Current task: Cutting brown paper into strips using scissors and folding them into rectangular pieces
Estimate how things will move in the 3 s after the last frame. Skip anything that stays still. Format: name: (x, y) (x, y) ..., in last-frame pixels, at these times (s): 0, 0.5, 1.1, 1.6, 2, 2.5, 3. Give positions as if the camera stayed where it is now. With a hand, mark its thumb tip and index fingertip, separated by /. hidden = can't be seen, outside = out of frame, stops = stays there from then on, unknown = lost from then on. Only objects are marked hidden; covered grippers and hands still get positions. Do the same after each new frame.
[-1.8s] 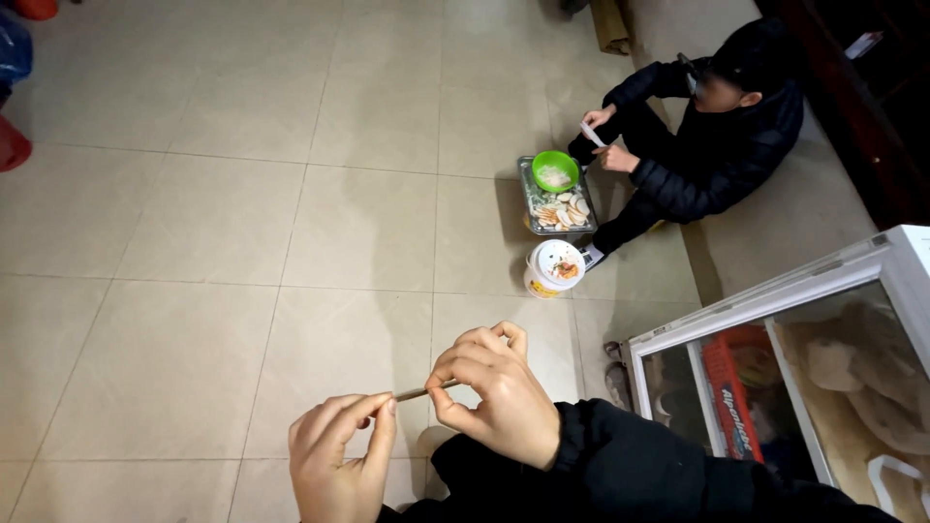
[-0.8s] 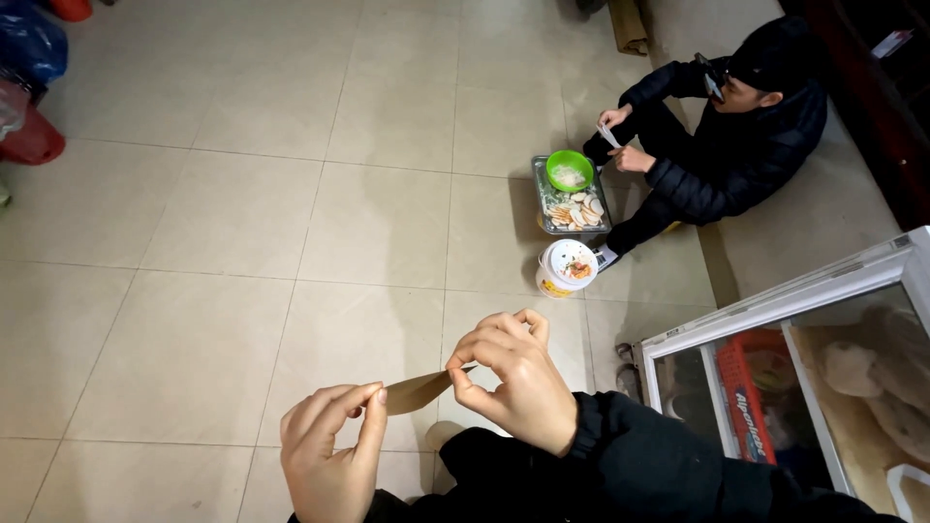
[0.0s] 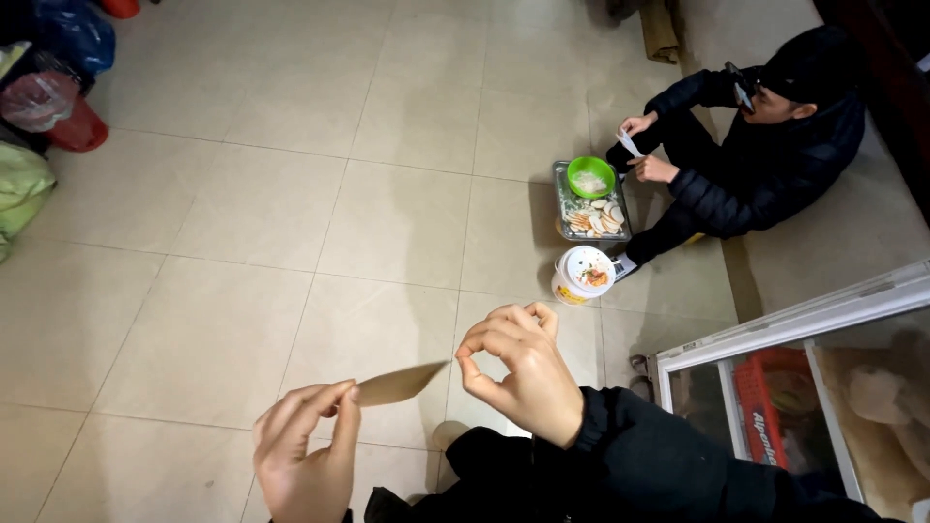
brown paper strip: (398, 384) (402, 383) (404, 409) (403, 409) (369, 389) (335, 367) (228, 479)
left hand: (355, 396)/(355, 386) (370, 404)/(370, 398) (393, 415)/(394, 412) (369, 417)/(366, 403) (320, 400)/(322, 397) (297, 380)/(299, 377) (206, 495)/(206, 502)
right hand: (460, 356)/(465, 361) (435, 380)/(434, 374) (417, 404)/(417, 401) (440, 386)/(444, 394) (439, 366)/(438, 369) (370, 352)/(361, 345) (231, 453)/(226, 458)

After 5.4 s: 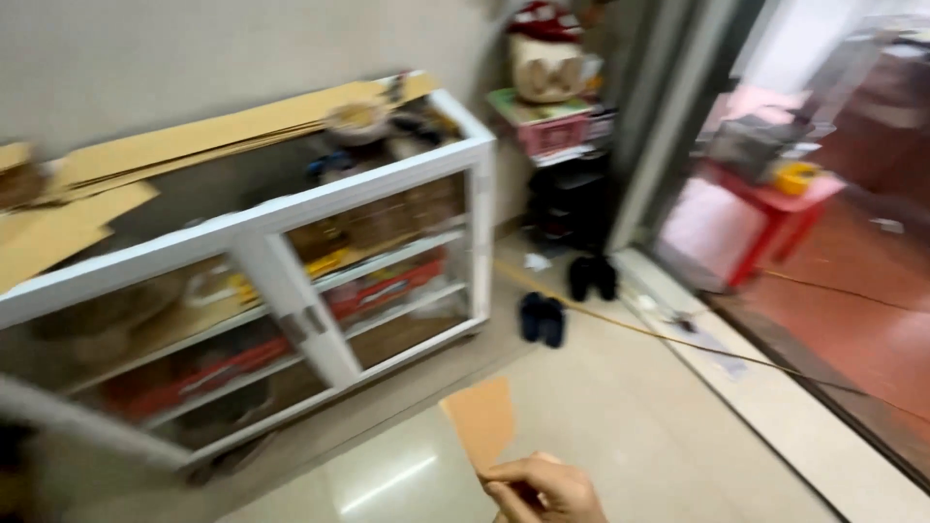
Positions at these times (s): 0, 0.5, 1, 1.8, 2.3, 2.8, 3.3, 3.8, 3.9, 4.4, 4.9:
brown paper strip: (481, 421) (311, 300) (114, 210) (161, 192) (169, 190) (173, 175) (166, 166) stops
black and blue scissors: (328, 160) (328, 160) (328, 160) (325, 161) (339, 171) (278, 167) (259, 169) stops
right hand: (493, 482)/(491, 474) (372, 290)/(372, 298) (302, 204)/(303, 209) (311, 165)/(314, 156) (328, 171)/(335, 171) (264, 165)/(271, 148) (245, 167)/(251, 152) stops

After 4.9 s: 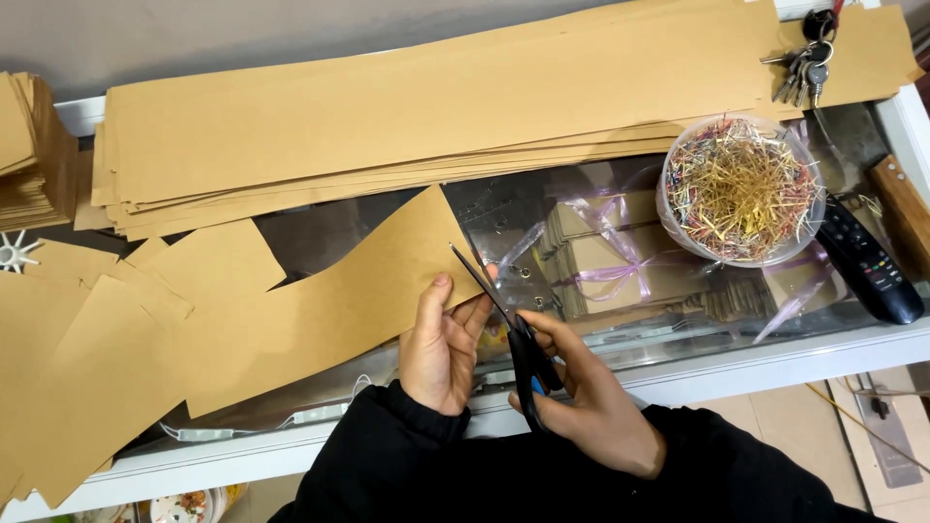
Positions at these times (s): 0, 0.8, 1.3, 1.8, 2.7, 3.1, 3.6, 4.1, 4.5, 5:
brown paper strip: (336, 315) (332, 317) (331, 317) (343, 312) (353, 316) (355, 316) (355, 316) stops
black and blue scissors: (514, 328) (511, 328) (509, 325) (520, 324) (524, 321) (526, 321) stops
left hand: (446, 274)/(466, 255) (438, 274)/(451, 253) (436, 273)/(448, 256) (455, 281)/(475, 268) (467, 289)/(489, 276) (470, 290)/(496, 285) (472, 292)/(496, 282) (474, 294)/(501, 285) (478, 296)/(506, 293) (483, 300)/(501, 295)
right hand: (511, 399)/(513, 316) (511, 396)/(516, 318) (514, 393)/(517, 319) (516, 388)/(522, 316) (516, 385)/(525, 312) (516, 384)/(525, 311) (516, 384)/(526, 312) (518, 381)/(528, 310) stops

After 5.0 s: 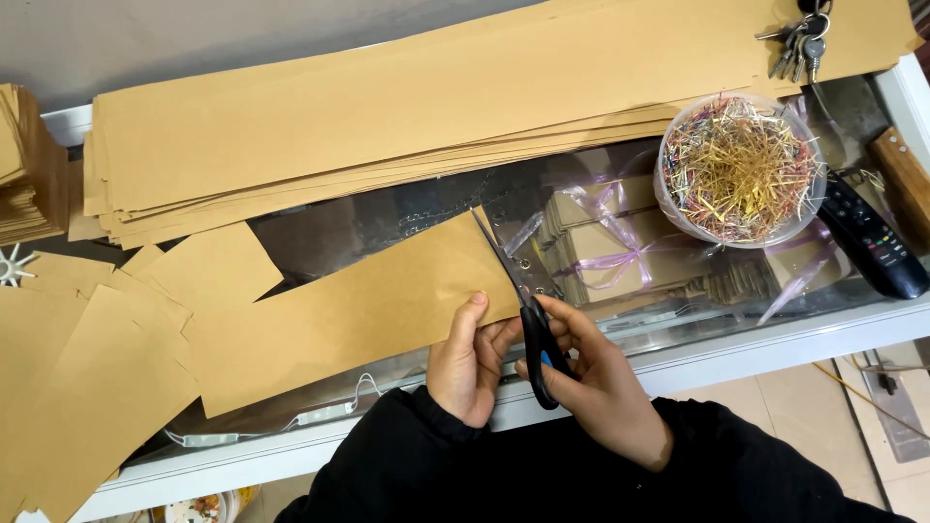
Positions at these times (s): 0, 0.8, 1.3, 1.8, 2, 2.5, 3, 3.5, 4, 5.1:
brown paper strip: (360, 314) (363, 311) (362, 310) (362, 311) (362, 311) (360, 310) (345, 299) (329, 305) (328, 317) (327, 318)
black and blue scissors: (529, 308) (529, 306) (531, 306) (531, 307) (531, 308) (535, 311) (544, 372) (535, 355) (568, 364) (608, 285)
left hand: (482, 294)/(500, 289) (486, 294)/(497, 304) (484, 294)/(490, 300) (484, 294)/(496, 295) (484, 294)/(490, 299) (483, 296)/(478, 280) (424, 294)/(446, 332) (412, 300)/(425, 342) (417, 307)/(436, 294) (433, 323)/(352, 286)
right hand: (523, 369)/(533, 298) (529, 365)/(536, 297) (536, 361)/(538, 299) (533, 360)/(536, 299) (536, 358)/(536, 301) (543, 358)/(540, 304) (544, 401)/(530, 351) (542, 378)/(527, 340) (589, 382)/(569, 344) (614, 314)/(612, 266)

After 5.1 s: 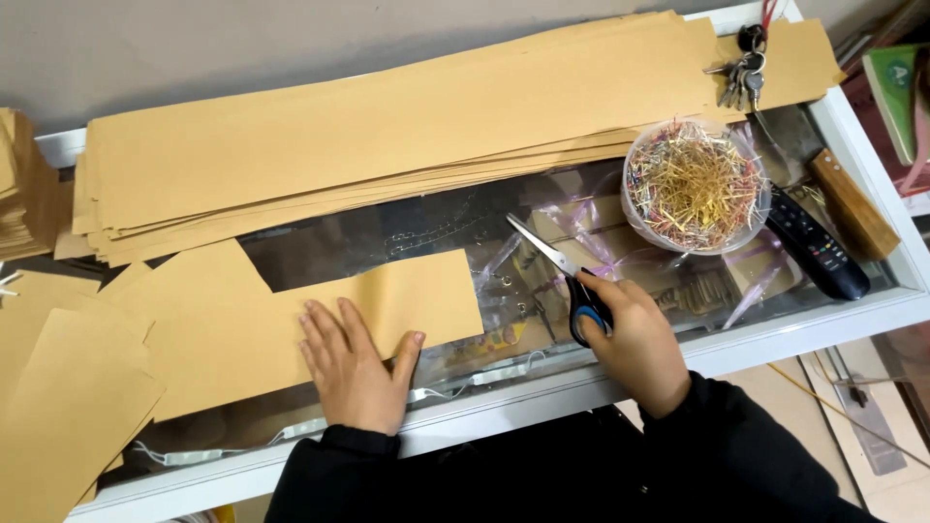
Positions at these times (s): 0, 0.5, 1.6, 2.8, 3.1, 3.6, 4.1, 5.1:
brown paper strip: (312, 328) (379, 290) (531, 294) (546, 365) (545, 370) (540, 373) (580, 313) (522, 417)
left hand: (416, 332)/(337, 298) (439, 355)/(419, 304) (458, 344)/(464, 312) (503, 334)/(522, 316) (502, 338)/(517, 314) (504, 344)/(516, 320) (508, 361)/(511, 358) (457, 383)/(464, 386)
right hand: (588, 320)/(584, 275) (570, 313)/(567, 275) (568, 343)/(576, 289) (575, 314)/(563, 302) (572, 315)/(560, 305) (571, 309)/(582, 272) (667, 246)/(666, 249) (568, 405)/(606, 357)

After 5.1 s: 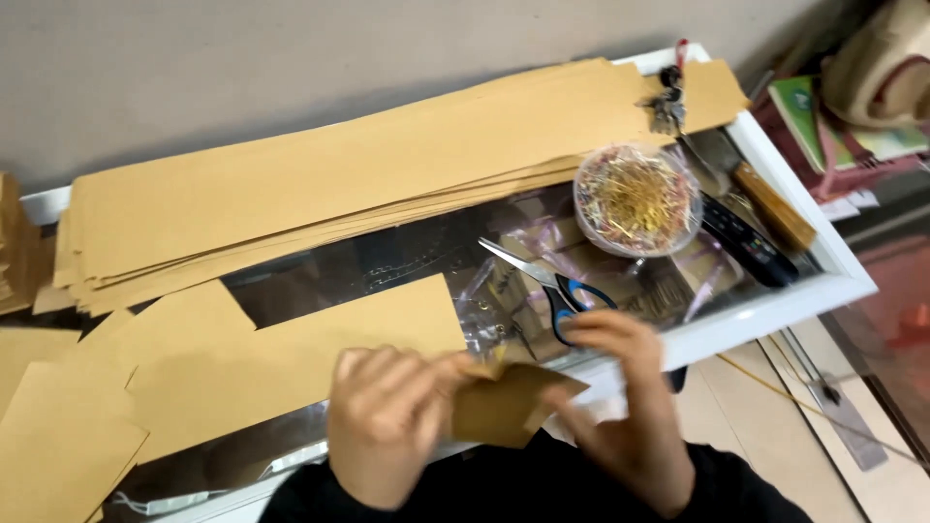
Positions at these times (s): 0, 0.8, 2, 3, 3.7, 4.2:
brown paper strip: (504, 402) outside outside outside outside outside
left hand: (442, 377)/(448, 379) outside outside outside outside outside
right hand: (545, 390)/(573, 340) outside outside outside outside outside

